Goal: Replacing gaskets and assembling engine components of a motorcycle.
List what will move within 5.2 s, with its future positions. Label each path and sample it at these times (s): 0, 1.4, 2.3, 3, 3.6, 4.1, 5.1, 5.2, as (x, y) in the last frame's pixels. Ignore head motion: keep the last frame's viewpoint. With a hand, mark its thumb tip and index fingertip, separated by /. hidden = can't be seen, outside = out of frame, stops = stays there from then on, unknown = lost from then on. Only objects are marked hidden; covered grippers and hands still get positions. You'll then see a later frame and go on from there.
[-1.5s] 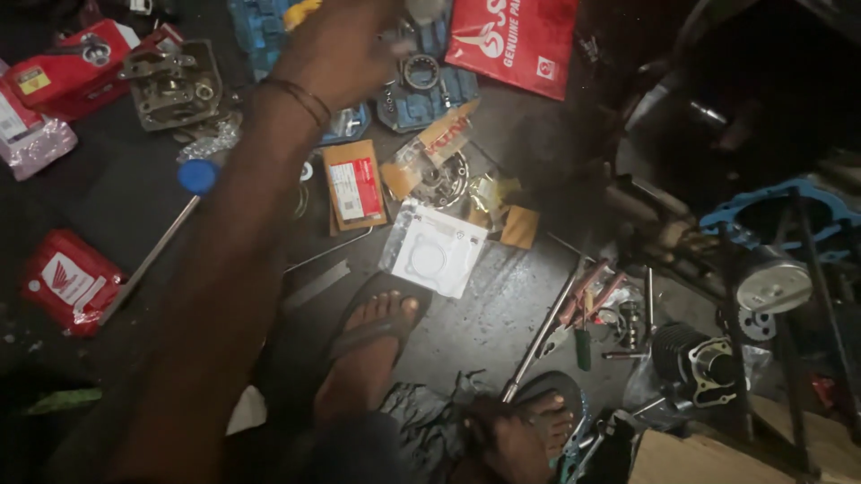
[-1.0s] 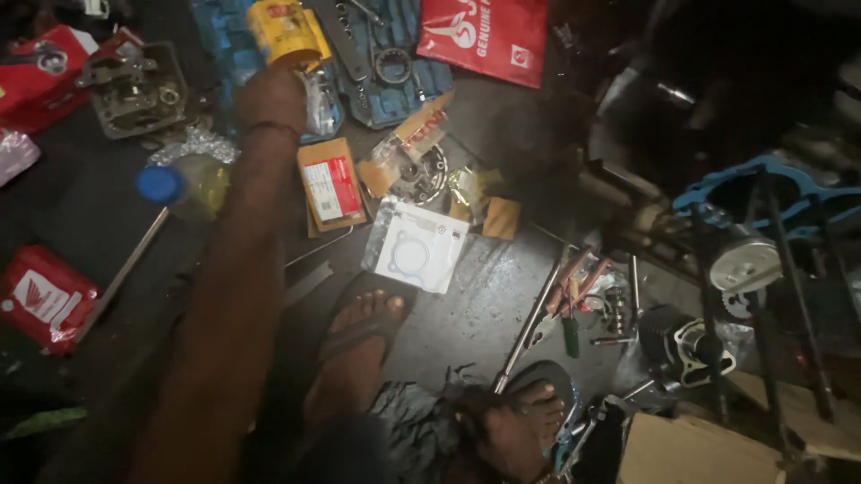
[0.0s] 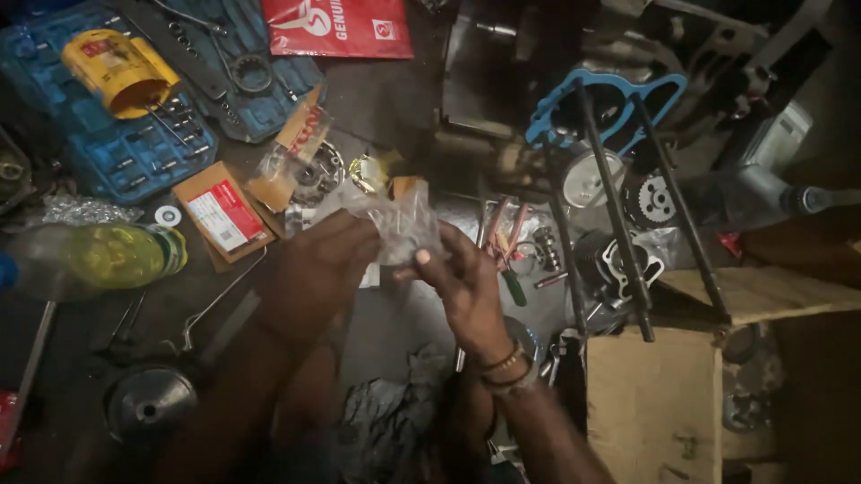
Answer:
small clear plastic bag: (401, 223) (378, 264) (221, 28) stops
silver piston: (592, 177) (592, 177) (592, 177) (592, 177) (592, 177) (592, 177) (600, 188) (610, 178)
small metal dowel pin: hidden hidden hidden (624, 398) hidden hidden (754, 382) (759, 391)
left hand: (377, 251)/(378, 237) (360, 275)/(378, 277) (371, 292)/(375, 299) (416, 297)/(438, 307) (413, 306)/(430, 311) (458, 302)/(481, 295) (605, 201)/(573, 177) (610, 184)/(572, 182)
right hand: (417, 253)/(413, 221) (383, 283)/(379, 272) (386, 306)/(383, 286) (557, 388)/(559, 358) (547, 316)/(574, 310) (451, 325)/(455, 307) (734, 378)/(802, 377) (731, 383)/(798, 386)

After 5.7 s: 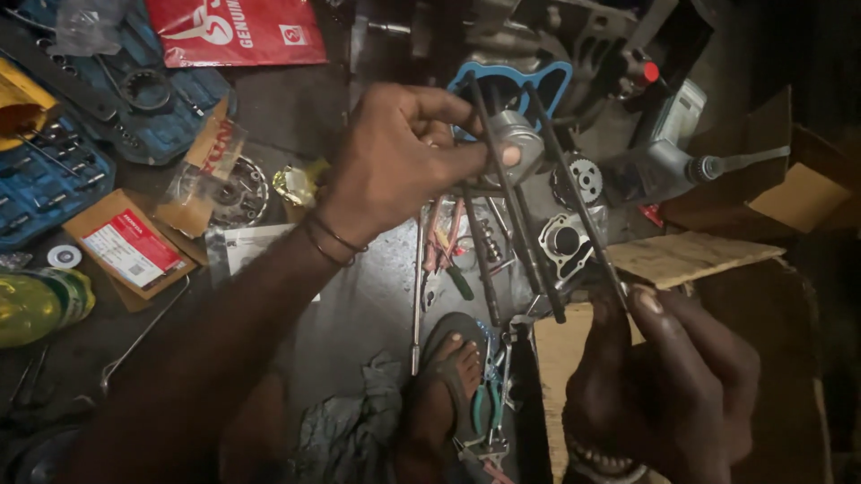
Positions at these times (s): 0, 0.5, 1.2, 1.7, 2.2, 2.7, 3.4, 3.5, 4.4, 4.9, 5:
silver piston: (514, 145) (515, 146) (508, 144) (497, 150) (497, 152) (495, 150) (492, 156) (492, 156) (482, 152) (487, 154) (489, 152)
small metal dowel pin: (623, 290) (616, 275) hidden hidden hidden hidden hidden hidden hidden hidden hidden
left hand: (500, 156)/(487, 138) (499, 155)/(483, 141) (496, 151)/(476, 146) (491, 152)/(473, 144) (490, 152)/(468, 141) (486, 147)/(469, 140) (417, 146)/(415, 125) (418, 141)/(415, 120) (420, 136)/(406, 132) (426, 143)/(414, 125) (428, 142)/(415, 125)
right hand: (609, 311)/(648, 307) (604, 268)/(647, 265) (543, 119)/(559, 107) (522, 88)/(545, 79) (525, 94)/(547, 69) (523, 93)/(540, 67) (524, 109)/(548, 93) (535, 143)/(555, 132) (508, 160)/(519, 142) (521, 132)/(524, 123) (520, 136)/(521, 128)

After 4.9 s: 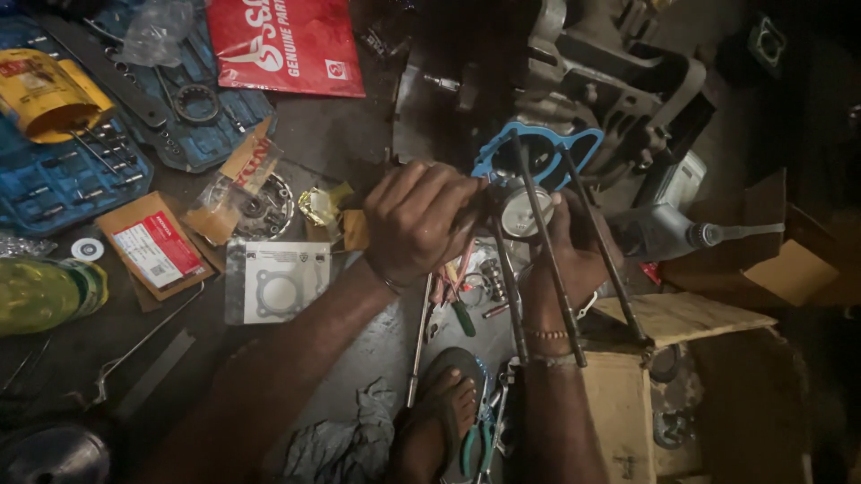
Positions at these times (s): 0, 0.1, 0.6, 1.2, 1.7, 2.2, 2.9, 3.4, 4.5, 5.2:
left hand: (480, 198)/(473, 183) (481, 198)/(474, 183) (480, 191)/(468, 187) (480, 194)/(469, 195) (477, 199)/(470, 188) (479, 187)/(462, 181) (470, 207)/(470, 178) (481, 163)/(474, 144) (482, 152)/(474, 155) (481, 158)/(470, 152)
right hand: (558, 196)/(562, 189) (557, 201)/(558, 193) (553, 203)/(553, 197) (554, 206)/(556, 202) (552, 201)/(556, 196) (546, 199)/(552, 198) (552, 199)/(553, 201) (496, 237)/(490, 236) (489, 209)/(470, 199) (486, 204)/(473, 202)

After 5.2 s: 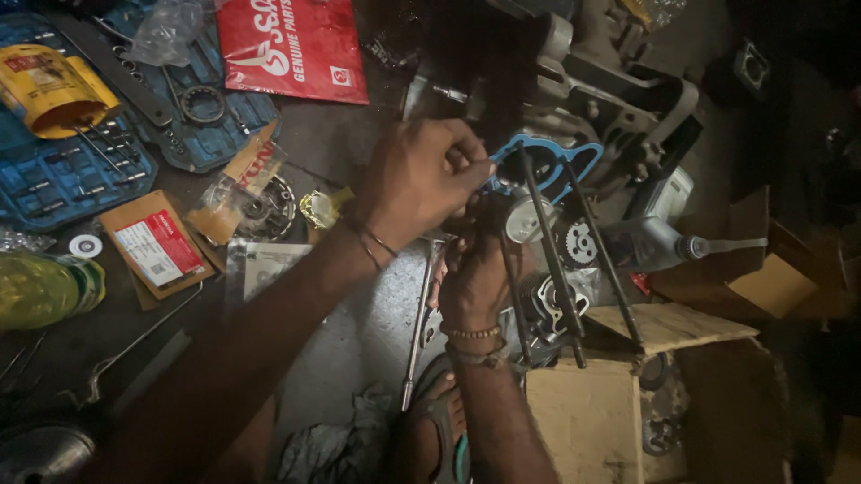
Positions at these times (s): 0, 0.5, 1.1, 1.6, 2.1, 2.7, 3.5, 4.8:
left hand: (488, 162)/(477, 155) (487, 186)/(490, 179) (486, 188)/(488, 180) (486, 185)/(487, 177) (487, 184)/(484, 179) (486, 188)/(489, 177) (488, 198)/(479, 215) (466, 208)/(470, 214)
right hand: (490, 207)/(477, 204) (494, 207)/(475, 198) (494, 218)/(477, 207) (458, 209)/(477, 189) (481, 212)/(470, 196) (454, 213)/(473, 195) (497, 316)/(485, 327) (481, 167)/(502, 171)

